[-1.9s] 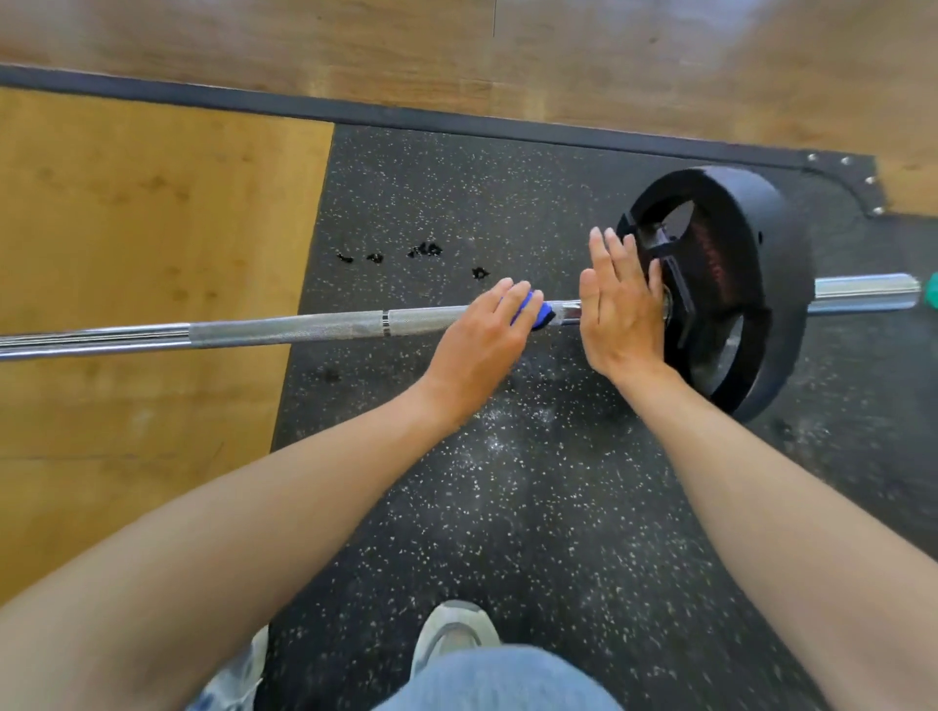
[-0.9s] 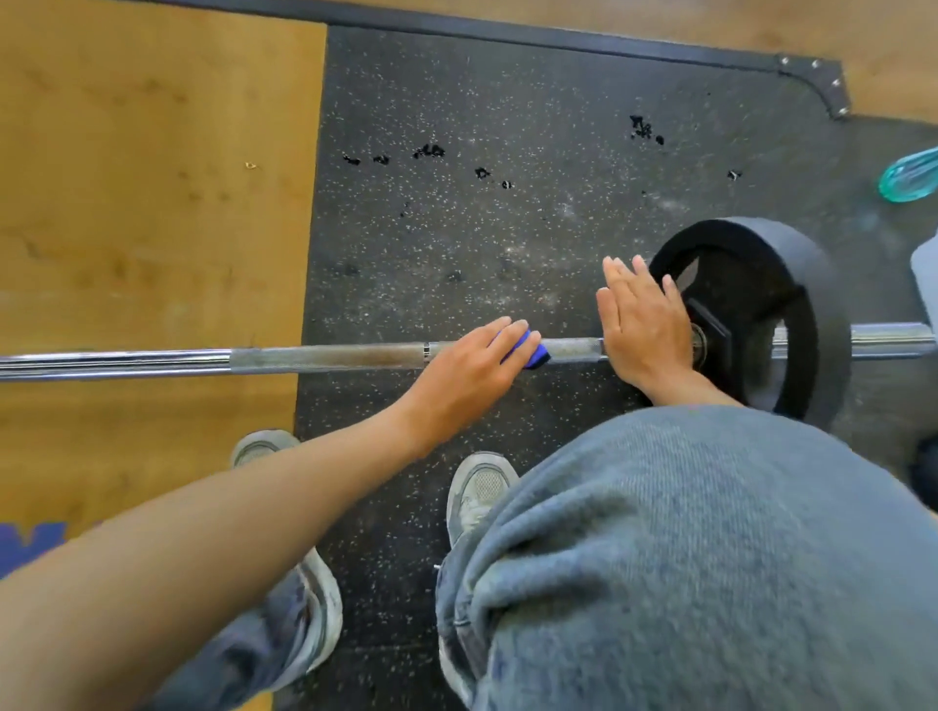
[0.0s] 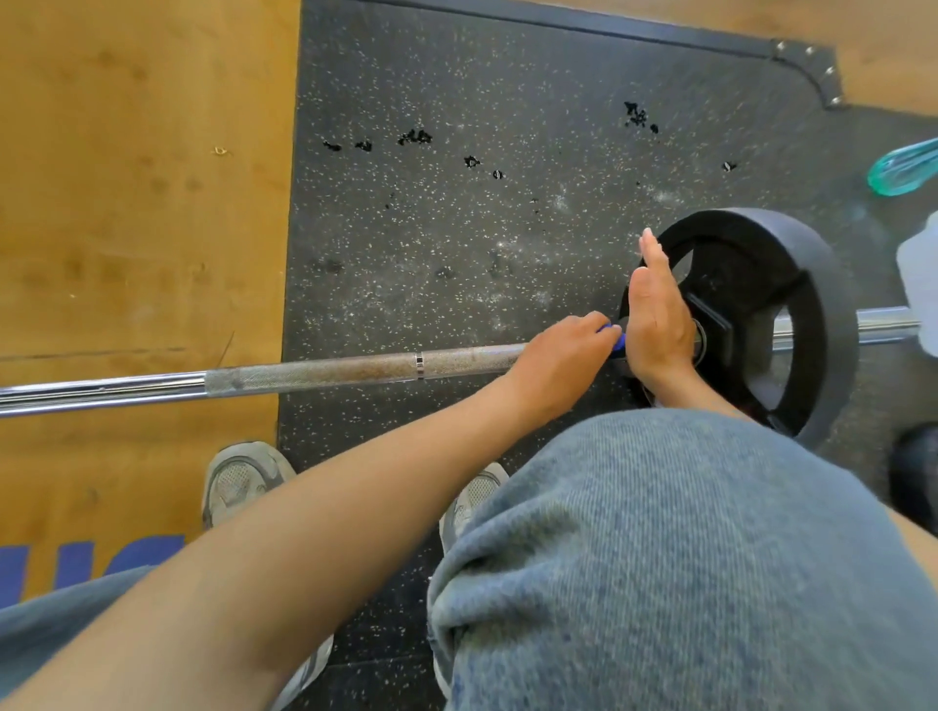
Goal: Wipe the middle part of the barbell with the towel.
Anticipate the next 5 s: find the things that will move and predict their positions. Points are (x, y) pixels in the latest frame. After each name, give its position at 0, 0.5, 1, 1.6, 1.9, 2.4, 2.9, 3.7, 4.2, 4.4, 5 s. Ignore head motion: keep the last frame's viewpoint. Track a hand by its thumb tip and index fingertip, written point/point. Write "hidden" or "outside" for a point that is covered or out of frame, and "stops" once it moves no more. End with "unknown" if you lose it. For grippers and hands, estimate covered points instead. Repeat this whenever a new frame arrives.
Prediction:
steel barbell with black plates: (44, 397) (36, 401) (3, 393) outside outside outside outside outside outside outside outside
small blue and black cleaning towel: (611, 339) (601, 350) (586, 334) (471, 298) (442, 280) (408, 292) (400, 259) (380, 161) (348, 192) (431, 184) (432, 228)
left hand: (580, 357)/(602, 340) (578, 362)/(592, 344) (555, 347)/(575, 325) (434, 303)/(464, 278) (400, 302)/(436, 262) (364, 310)/(403, 273) (355, 266)/(397, 235) (362, 203)/(370, 167) (309, 214)/(324, 173) (407, 215)/(422, 180) (399, 252)/(415, 231)
right hand: (642, 268)/(652, 231) (638, 274)/(647, 240) (626, 254)/(628, 231) (518, 241)/(518, 230) (515, 223)/(510, 234) (514, 232)/(514, 246) (445, 180)/(449, 197) (403, 63)/(431, 110) (412, 85)/(444, 136) (423, 91)/(452, 146) (432, 143)/(459, 182)

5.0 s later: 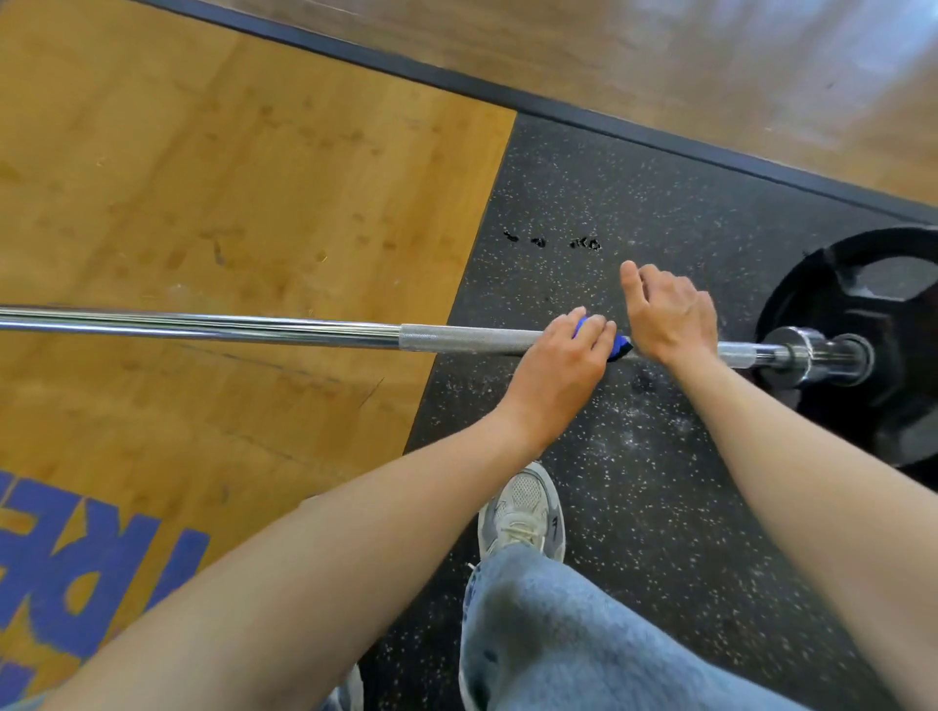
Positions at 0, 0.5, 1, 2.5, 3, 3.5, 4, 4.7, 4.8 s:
steel barbell with black plates: (205, 325) (204, 370) (190, 417) (234, 262) (241, 217) (235, 198) (218, 218) (205, 280) (200, 291)
small blue and black cleaning towel: (610, 342) (592, 395) (575, 463) (554, 260) (576, 209) (569, 179) (569, 206) (519, 288) (504, 300)
left hand: (574, 357)/(588, 338) (548, 413)/(579, 379) (538, 466)/(565, 439) (516, 269)/(544, 248) (533, 231)/(566, 196) (538, 201)/(574, 169) (528, 220)/(577, 178) (474, 311)/(513, 272) (457, 325)/(495, 285)
right hand: (629, 265)/(640, 303) (638, 328)/(645, 347) (649, 403)/(658, 397) (599, 202)/(594, 207) (592, 140)/(591, 165) (567, 109)/(576, 147) (573, 136)/(587, 173) (600, 229)/(609, 260) (598, 246)/(611, 271)

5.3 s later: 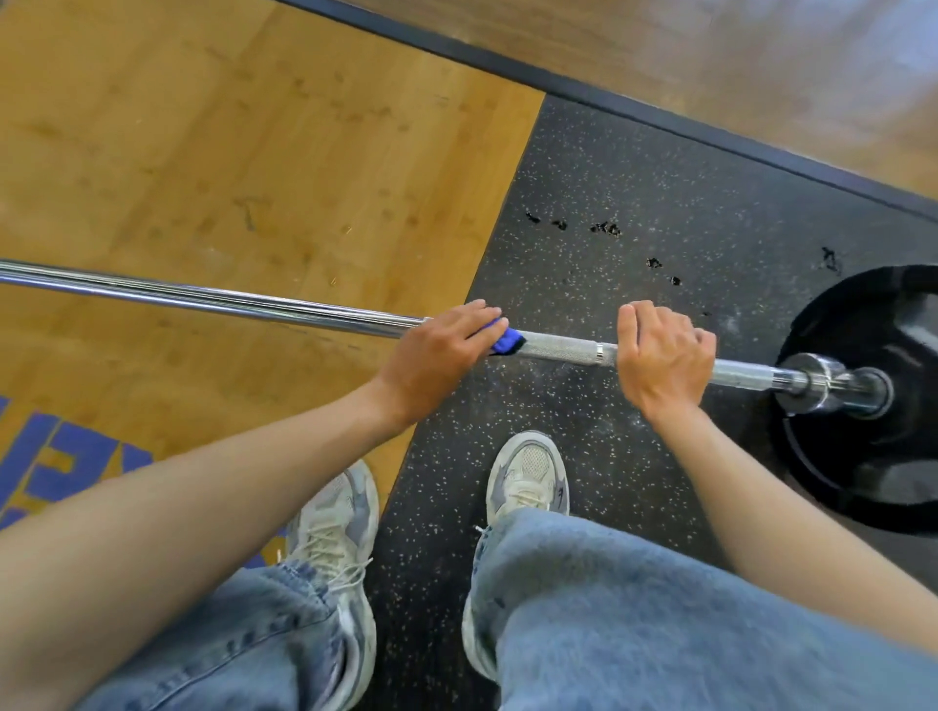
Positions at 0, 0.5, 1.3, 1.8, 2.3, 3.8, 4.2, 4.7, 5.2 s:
steel barbell with black plates: (213, 301) (195, 331) (226, 301) (237, 261) (245, 217) (247, 143) (239, 156) (238, 202) (229, 255)
small blue and black cleaning towel: (501, 337) (485, 382) (555, 352) (538, 288) (528, 230) (489, 140) (467, 163) (472, 218) (443, 279)
left hand: (471, 342)/(492, 317) (442, 385)/(479, 358) (503, 378)/(546, 347) (496, 315)/(532, 281) (495, 255)/(522, 222) (458, 147)/(490, 127) (435, 175)/(466, 146) (437, 231)/(471, 200) (407, 289)/(436, 262)
right hand: (633, 308)/(631, 329) (587, 340)/(591, 337) (609, 298)/(609, 327) (586, 246)/(591, 272) (572, 174)/(574, 200) (528, 74)/(540, 114) (527, 100)/(542, 144) (546, 164)/(554, 195) (560, 246)/(565, 281)

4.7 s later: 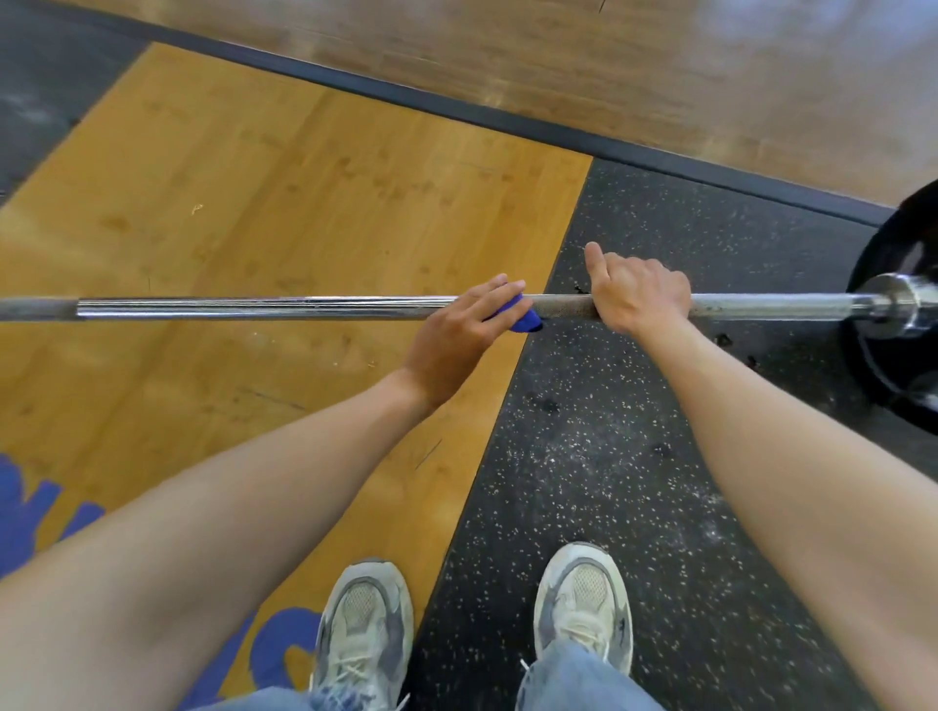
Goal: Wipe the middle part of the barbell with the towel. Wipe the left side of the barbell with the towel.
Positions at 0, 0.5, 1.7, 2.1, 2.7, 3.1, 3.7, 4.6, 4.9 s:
steel barbell with black plates: (276, 308) (263, 367) (255, 402) (259, 382) (276, 339) (279, 321) (294, 296) (293, 251) (290, 245)
small blue and black cleaning towel: (517, 312) (485, 382) (390, 423) (435, 404) (432, 340) (436, 316) (470, 285) (419, 231) (464, 219)
left hand: (479, 325)/(516, 294) (447, 391)/(478, 365) (336, 420)/(397, 396) (391, 409)/(429, 387) (408, 358)/(425, 328) (409, 334)/(432, 299) (446, 299)/(470, 267) (402, 245)/(416, 207) (441, 228)/(465, 199)
right hand: (599, 251)/(608, 277) (618, 346)/(623, 378) (545, 391)/(556, 429) (509, 357)/(513, 382) (497, 293)/(519, 338) (495, 268)/(518, 313) (493, 234)/(515, 274) (485, 162)/(511, 208) (485, 149)/(509, 195)

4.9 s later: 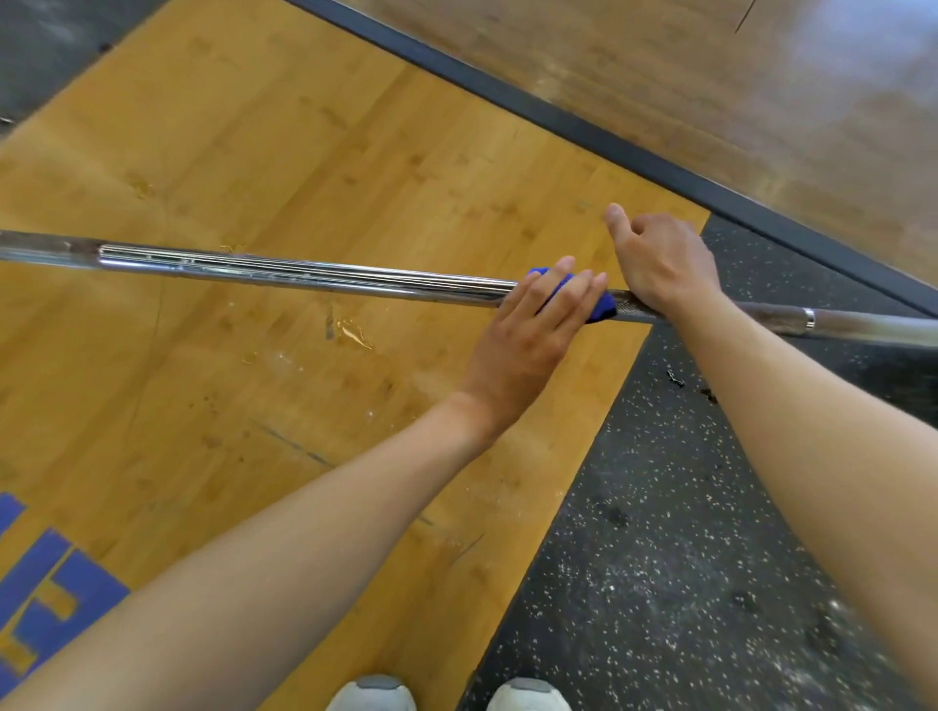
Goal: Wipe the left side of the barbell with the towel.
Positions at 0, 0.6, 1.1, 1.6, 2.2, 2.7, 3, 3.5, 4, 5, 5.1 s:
steel barbell with black plates: (349, 280) (355, 253) (361, 256) (346, 288) (334, 342) (328, 378) (329, 400) (305, 451) (301, 477) (337, 348) (339, 334)
small blue and black cleaning towel: (579, 295) (571, 267) (584, 268) (567, 313) (470, 368) (443, 406) (537, 454) (530, 509) (530, 545) (555, 383) (547, 364)
left hand: (548, 302)/(585, 269) (522, 282)/(582, 238) (552, 275)/(587, 244) (541, 311)/(571, 288) (439, 373)/(490, 339) (400, 424)/(458, 380) (496, 476)/(557, 440) (498, 530)/(548, 492) (490, 555)/(549, 518) (521, 401)/(575, 355) (514, 381)/(562, 338)
right hand: (616, 204)/(629, 263) (643, 147)/(643, 209) (621, 195)/(633, 156) (624, 243)/(640, 204) (615, 326)/(628, 292) (606, 385)/(615, 355) (611, 422)/(611, 392) (595, 491)/(610, 426) (592, 510)/(610, 436) (623, 358)/(645, 297) (623, 336)/(644, 277)

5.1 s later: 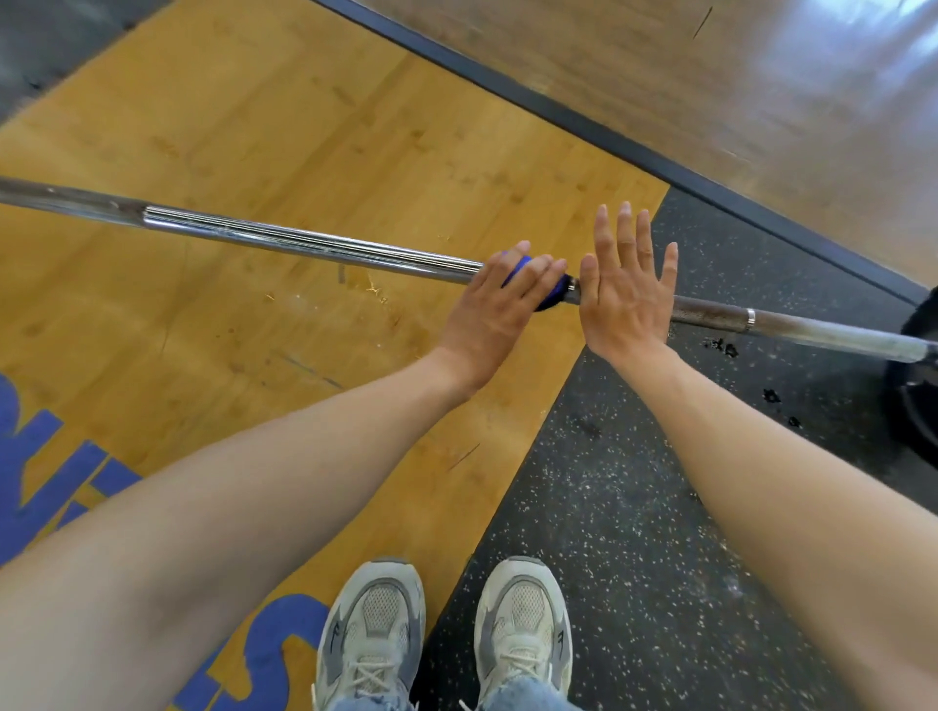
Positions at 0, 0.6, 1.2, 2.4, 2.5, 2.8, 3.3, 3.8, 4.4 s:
steel barbell with black plates: (363, 254) (379, 200) (374, 201) (353, 302) (347, 315) (336, 356) (317, 391) (324, 369) (327, 316)
small blue and black cleaning towel: (533, 281) (530, 208) (559, 216) (515, 337) (518, 354) (474, 404) (425, 423) (419, 393) (410, 330)
left hand: (507, 295)/(546, 260) (503, 229)/(543, 184) (531, 231)/(567, 199) (487, 355)/(533, 316) (492, 372)/(536, 333) (435, 421)/(496, 385) (392, 441)/(444, 396) (383, 417)/(437, 367) (386, 337)/(422, 299)
right hand: (594, 253)/(610, 209) (602, 217)/(590, 153) (602, 203)/(606, 154) (579, 360)/(602, 302) (568, 382)/(600, 319) (524, 434)/(580, 346) (514, 468)/(545, 389) (533, 442)/(556, 363) (474, 367)/(493, 291)

